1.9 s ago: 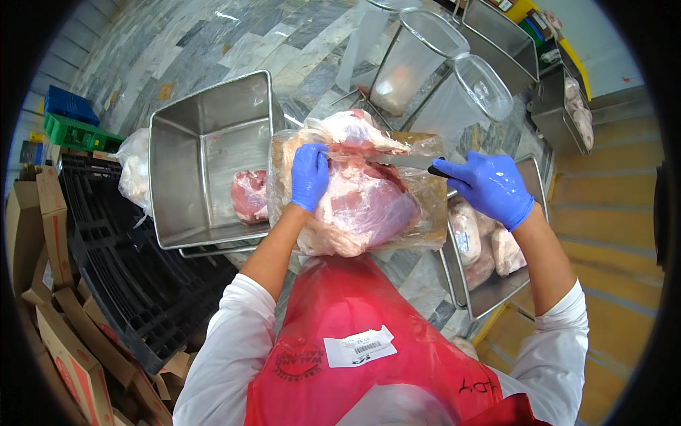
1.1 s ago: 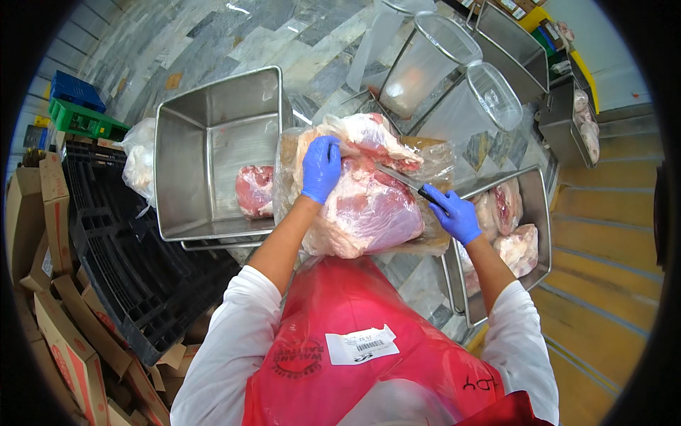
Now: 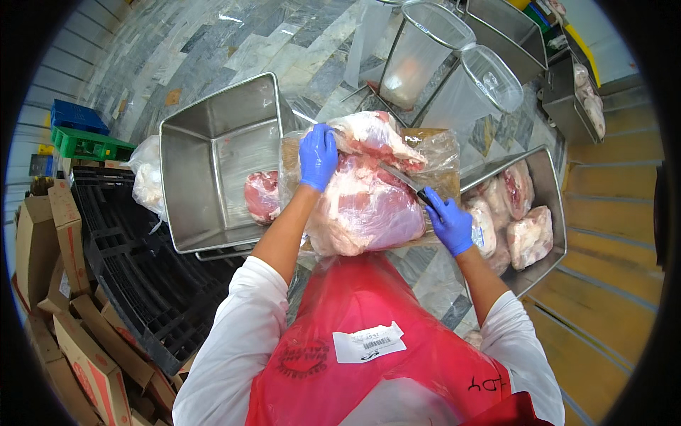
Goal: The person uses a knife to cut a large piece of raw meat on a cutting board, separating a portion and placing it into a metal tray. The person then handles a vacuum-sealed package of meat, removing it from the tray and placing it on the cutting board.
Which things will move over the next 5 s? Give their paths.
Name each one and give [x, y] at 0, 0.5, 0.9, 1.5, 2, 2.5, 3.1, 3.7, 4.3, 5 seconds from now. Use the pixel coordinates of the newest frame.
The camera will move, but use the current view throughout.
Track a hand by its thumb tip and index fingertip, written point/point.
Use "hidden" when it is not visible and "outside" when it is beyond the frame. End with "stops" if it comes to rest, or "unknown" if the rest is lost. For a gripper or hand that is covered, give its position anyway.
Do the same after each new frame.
black-handled knife: [410, 184] [429, 221] [433, 192] [419, 197] [421, 212] [420, 213] [413, 209] [399, 214] [403, 226] [411, 240]
left hand: [329, 134]/[328, 131] [357, 164]/[354, 142] [337, 150]/[337, 145] [340, 150]/[338, 148] [339, 143]/[336, 140] [340, 140]/[338, 137] [339, 136]/[338, 134] [339, 134]/[337, 132] [338, 135]/[336, 132] [410, 204]/[411, 197]
right hand: [428, 209]/[427, 188] [451, 249]/[452, 227] [458, 211]/[454, 193] [435, 227]/[440, 204] [428, 235]/[437, 217] [427, 243]/[430, 252] [423, 229]/[426, 223] [401, 228]/[403, 226] [397, 253]/[398, 259] [406, 270]/[411, 276]

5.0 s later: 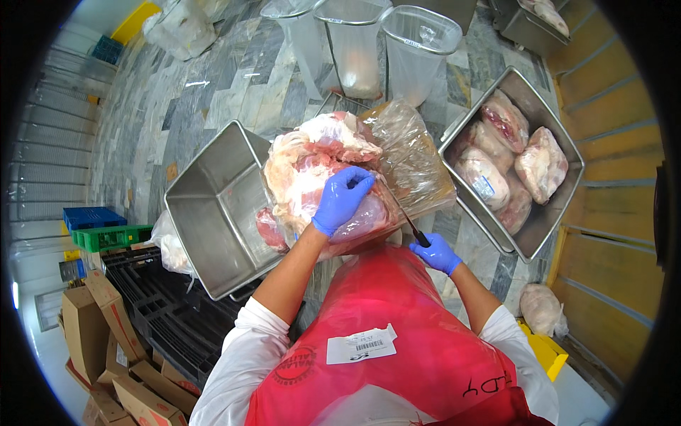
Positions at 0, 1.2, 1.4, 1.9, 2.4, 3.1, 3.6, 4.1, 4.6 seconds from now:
black-handled knife: [405, 216] [435, 237] [437, 239] [448, 238] [402, 199] [393, 184] [398, 180] [396, 181] [407, 199]
left hand: [372, 182]/[372, 175] [405, 160]/[405, 160] [406, 166]/[407, 164] [406, 202]/[409, 185] [314, 161]/[305, 145] [289, 156]/[284, 153] [279, 153]/[278, 155] [273, 150]/[275, 158] [295, 136]/[289, 131]
right hand: [410, 247]/[419, 252] [436, 255]/[440, 258] [441, 257]/[444, 259] [449, 260]/[453, 261] [426, 225]/[427, 214] [410, 200]/[416, 193] [419, 195]/[421, 184] [407, 194]/[410, 186] [435, 223]/[437, 208]

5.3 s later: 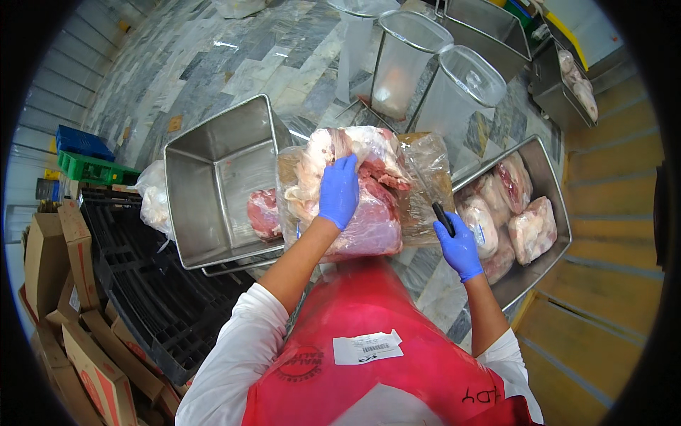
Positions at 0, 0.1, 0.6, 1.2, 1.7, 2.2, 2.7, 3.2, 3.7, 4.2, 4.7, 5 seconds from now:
black-handled knife: [428, 194] [418, 191] [445, 219] [337, 106] [389, 106] [432, 182] [406, 216] [424, 273] [424, 272] [430, 246] [402, 261] [396, 255]
left hand: [355, 174]/[355, 157] [350, 178]/[347, 160] [336, 192]/[321, 181] [363, 232]/[344, 206] [333, 210]/[325, 185] [358, 178]/[355, 165] [387, 233]/[392, 200] [373, 254]/[382, 243] [372, 194]/[370, 173] [360, 160]/[335, 126] [352, 158]/[322, 127] [349, 153]/[318, 123]
right hand: [437, 226]/[445, 216] [434, 229]/[442, 218] [449, 248]/[453, 240] [358, 126]/[363, 124] [397, 133]/[403, 136] [421, 211]/[421, 215] [405, 254]/[405, 249] [433, 308]/[439, 288] [432, 303]/[437, 285] [447, 267]/[442, 252] [394, 301]/[406, 283] [385, 288]/[397, 273]

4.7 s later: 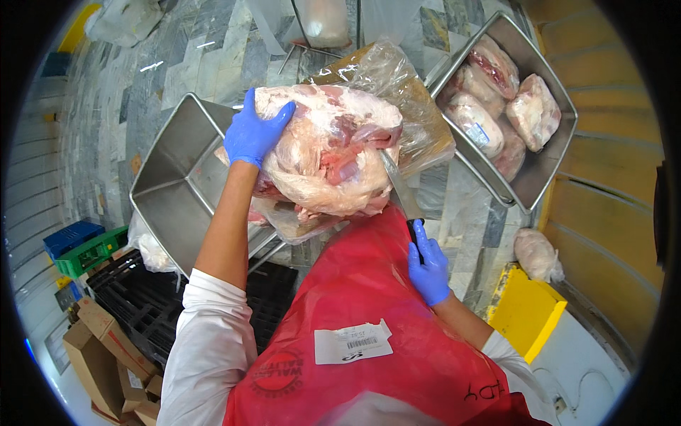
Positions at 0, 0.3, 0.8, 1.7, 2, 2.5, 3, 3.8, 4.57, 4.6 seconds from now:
black-handled knife: [403, 197] [394, 191] [438, 192] [403, 189] [396, 187] [389, 164] [427, 200] [435, 189] [431, 146] [432, 147]
left hand: [294, 108]/[250, 93] [289, 105]/[243, 91] [291, 105]/[245, 94] [289, 108]/[243, 99] [285, 107]/[238, 99] [281, 107]/[235, 99] [378, 176]/[377, 148] [353, 121]/[353, 123] [349, 92]/[336, 88] [347, 91]/[335, 90]
right hand: [412, 245]/[417, 221] [397, 231]/[404, 211] [471, 238]/[470, 208] [421, 231]/[427, 207] [408, 228]/[417, 207] [387, 212]/[401, 192] [439, 244]/[446, 221] [461, 228]/[461, 202] [469, 168]/[463, 147] [468, 174]/[463, 152]

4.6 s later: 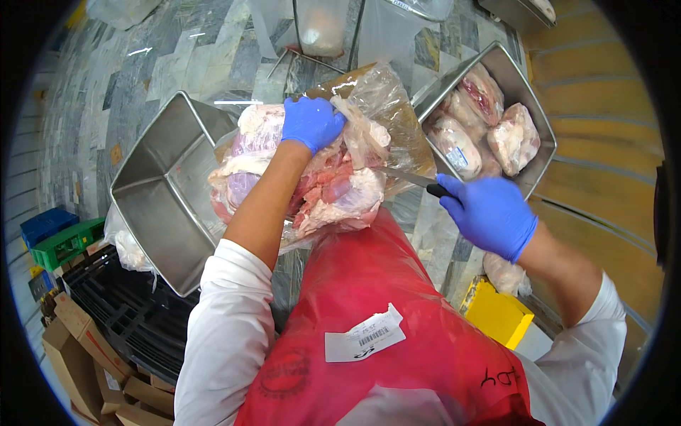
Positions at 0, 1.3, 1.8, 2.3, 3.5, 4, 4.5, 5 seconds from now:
black-handled knife: [416, 182] [401, 225] [398, 221] [407, 222] [425, 206] [439, 185] [412, 199] [384, 206]
large piece of raw meat: [306, 170] [322, 174] [327, 173] [348, 171] [302, 164] [307, 167] stops
left hand: [338, 116]/[326, 112] [346, 162]/[366, 151] [386, 118]/[377, 119] [401, 135]/[389, 113] [302, 128]/[274, 86] [268, 141]/[236, 116] [275, 138]/[243, 120] [266, 133]/[233, 120]
right hand: [447, 210]/[444, 188] [416, 256]/[417, 235] [418, 252]/[417, 230] [429, 253]/[428, 230] [445, 244]/[446, 219] [474, 206]/[461, 184] [432, 235]/[433, 207] [387, 240]/[398, 220]

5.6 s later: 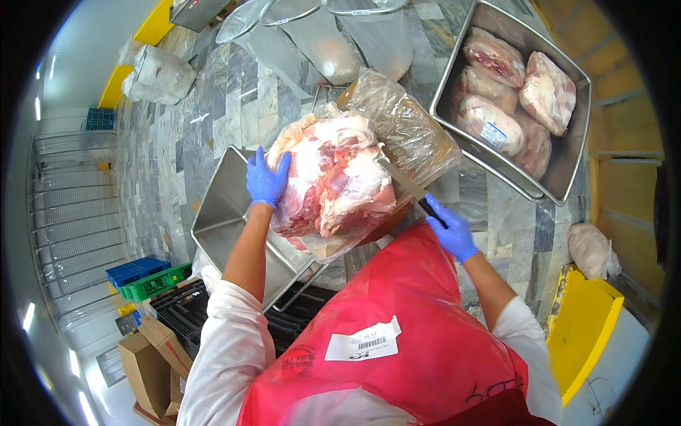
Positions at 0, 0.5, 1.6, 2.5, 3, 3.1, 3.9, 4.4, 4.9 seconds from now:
black-handled knife: [413, 191] [412, 169] [406, 180] [443, 214] [427, 190] [429, 184] [408, 163] [414, 187] [420, 208]
left hand: [288, 158]/[258, 150] [292, 158]/[266, 154] [291, 159]/[266, 158] [366, 151]/[373, 134] [346, 135]/[336, 125] [340, 134]/[327, 122] [350, 125]/[337, 122] [341, 124]/[323, 122] [289, 146]/[272, 133]
right hand: [430, 219]/[430, 197] [450, 192]/[437, 169] [432, 218]/[428, 191] [461, 246]/[465, 223] [455, 222]/[451, 197] [461, 213]/[453, 191] [436, 187]/[430, 166] [432, 215]/[434, 190] [440, 236]/[438, 211]

